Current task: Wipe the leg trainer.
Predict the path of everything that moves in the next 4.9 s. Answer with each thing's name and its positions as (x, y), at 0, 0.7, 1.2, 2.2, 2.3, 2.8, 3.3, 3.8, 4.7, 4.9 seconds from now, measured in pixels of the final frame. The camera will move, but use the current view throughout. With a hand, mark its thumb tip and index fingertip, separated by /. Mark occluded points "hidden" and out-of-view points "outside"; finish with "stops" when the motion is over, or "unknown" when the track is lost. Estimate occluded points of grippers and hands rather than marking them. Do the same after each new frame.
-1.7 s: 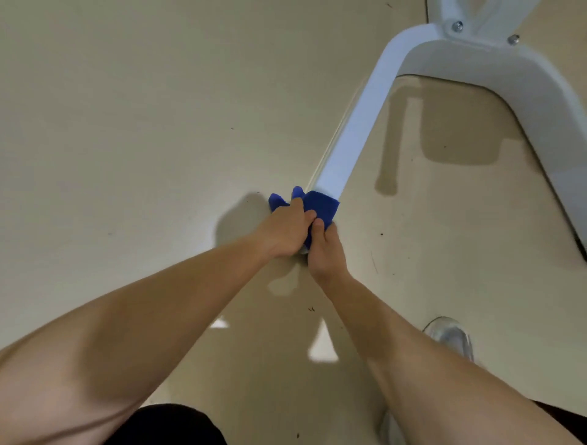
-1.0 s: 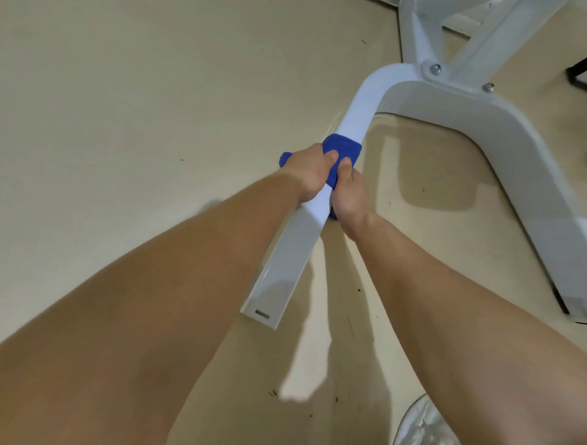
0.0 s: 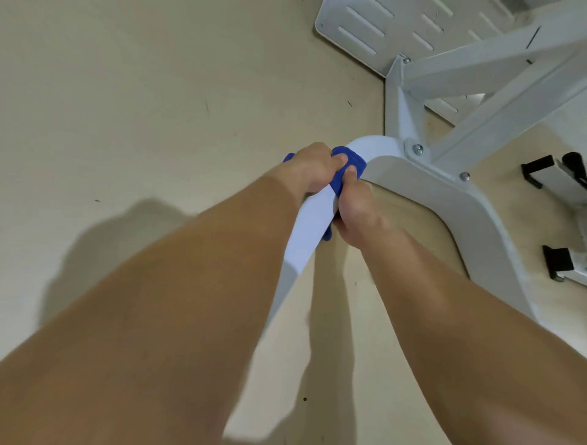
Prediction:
blue cleaning cloth: (345, 162) (384, 145) (356, 154) (292, 250) (262, 300) outside hidden hidden hidden hidden
left hand: (341, 155)/(330, 173) (385, 135)/(379, 138) (344, 156)/(337, 168) (280, 257)/(286, 266) (242, 316)/(247, 333) outside unknown
right hand: (350, 169)/(322, 184) (379, 141)/(357, 149) (351, 162)/(329, 178) (289, 257)/(276, 254) (257, 306)/(264, 292) outside unknown

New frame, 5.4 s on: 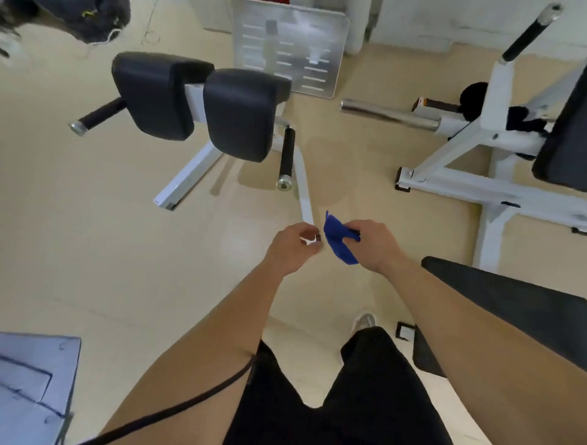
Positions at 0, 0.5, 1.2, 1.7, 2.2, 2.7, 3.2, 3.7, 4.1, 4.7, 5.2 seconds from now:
blue cleaning cloth: (339, 239) (356, 263) (317, 240) (312, 228) (313, 231) (315, 237) (310, 206) (310, 206) (306, 185) (298, 154) (306, 188)
left hand: (322, 244)/(319, 234) (344, 249)/(343, 248) (306, 242)/(302, 244) (305, 228)/(310, 231) (306, 230)/(309, 235) (308, 238)/(310, 244) (303, 206)/(306, 213) (303, 204)/(306, 209) (300, 184)/(304, 190) (295, 153)/(300, 161) (300, 188)/(304, 193)
right hand: (354, 239)/(347, 245) (358, 251)/(337, 235) (333, 234)/(333, 233) (313, 225)/(311, 222) (312, 230)/(313, 225) (314, 238)/(315, 234) (309, 205)/(310, 200) (309, 205)/(310, 200) (305, 184)/(305, 182) (300, 153)/(298, 158) (305, 188)/(307, 185)

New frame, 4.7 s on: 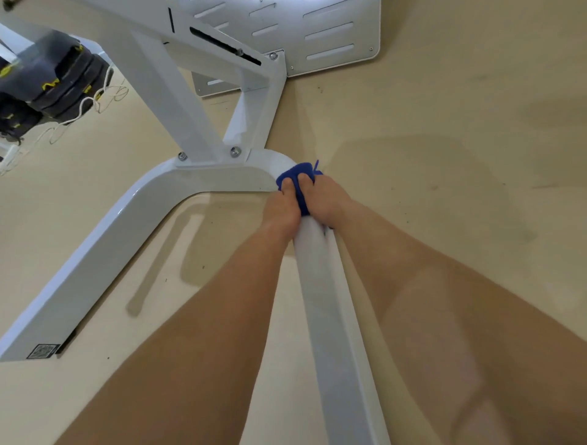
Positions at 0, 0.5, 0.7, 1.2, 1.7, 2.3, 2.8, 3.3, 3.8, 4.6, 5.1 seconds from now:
blue cleaning cloth: (298, 180) (333, 281) (365, 399) (347, 365) (313, 226) (266, 156) (256, 155) (279, 165) (282, 169) (283, 176) (216, 194)
left hand: (288, 179)/(307, 198) (307, 285)/(327, 300) (332, 408)/(352, 439) (321, 369)/(333, 395) (292, 233)/(307, 253) (259, 159)/(279, 172) (247, 155)/(267, 168) (269, 162)/(294, 174) (276, 170)/(296, 183) (282, 184)/(295, 195) (193, 206)/(193, 204)
right hand: (301, 176)/(302, 195) (325, 284)/(337, 267) (353, 410)/(364, 371) (351, 366)/(348, 379) (316, 223)/(321, 221) (267, 149)/(270, 165) (253, 147)/(259, 161) (276, 156)/(278, 174) (284, 164)/(278, 164) (286, 165)/(282, 161) (273, 175)/(283, 155)

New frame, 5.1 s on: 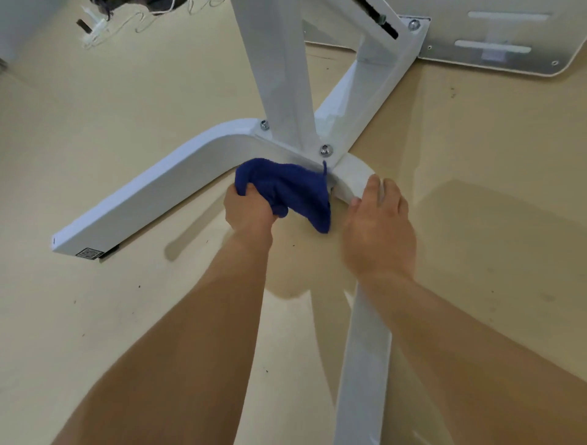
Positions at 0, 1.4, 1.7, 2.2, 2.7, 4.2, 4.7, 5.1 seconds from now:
blue cleaning cloth: (286, 188) (331, 199) (339, 200) (319, 176) (289, 127) (279, 78) (323, 187) (348, 250)
left hand: (258, 193)/(260, 191) (313, 177)/(322, 188) (329, 178)/(335, 191) (304, 159)/(311, 167) (282, 127)/(284, 118) (277, 67)/(250, 42) (301, 177)/(308, 182) (340, 245)/(348, 245)
right hand: (360, 203)/(379, 180) (356, 221)/(377, 175) (353, 223)/(376, 175) (358, 203)/(375, 175) (356, 205)/(375, 176) (367, 208)/(375, 177) (365, 204)/(374, 175) (390, 254)/(389, 217)

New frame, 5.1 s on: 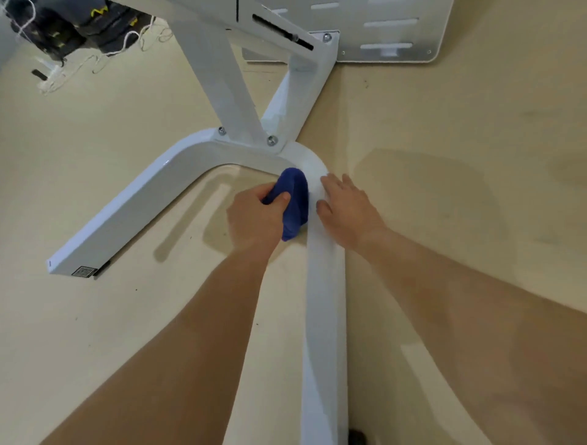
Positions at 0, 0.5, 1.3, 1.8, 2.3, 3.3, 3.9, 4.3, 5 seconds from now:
blue cleaning cloth: (291, 200) outside hidden hidden hidden hidden outside outside outside
left hand: (285, 198)/(291, 197) (560, 255)/(583, 281) unknown
right hand: (325, 201)/(322, 177) (561, 348)/(535, 248) unknown

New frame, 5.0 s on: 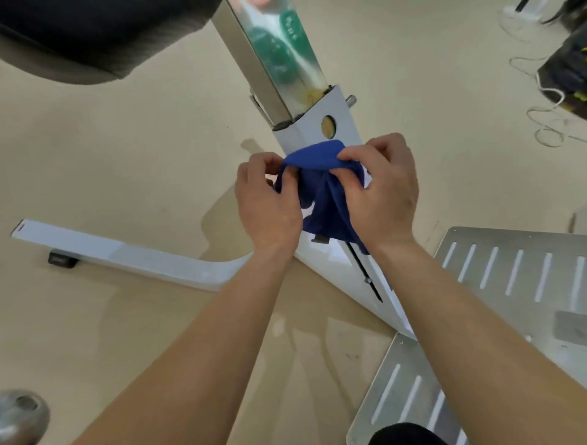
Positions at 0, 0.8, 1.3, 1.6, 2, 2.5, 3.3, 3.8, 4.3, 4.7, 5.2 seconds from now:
blue cleaning cloth: (321, 184) (325, 176) (328, 189) (352, 228) (355, 229) (377, 282) (388, 318) (311, 275) (323, 268) (334, 275) (362, 308)
left hand: (287, 165)/(284, 162) (304, 185)/(317, 182) (301, 196)/(309, 195) (329, 234)/(342, 244) (335, 230)/(341, 248) (357, 271)/(361, 281) (380, 310)/(377, 298) (298, 276)/(295, 274) (315, 270)/(309, 266) (333, 287)/(333, 284) (354, 303)/(355, 303)
right hand: (345, 165)/(342, 157) (340, 210)/(333, 173) (346, 214)/(348, 190) (353, 245)/(359, 226) (349, 228)/(359, 212) (379, 282)/(390, 276) (394, 320)/(405, 320) (331, 302)/(326, 292) (337, 308)/(336, 280) (351, 309)/(349, 282) (368, 353)/(382, 332)

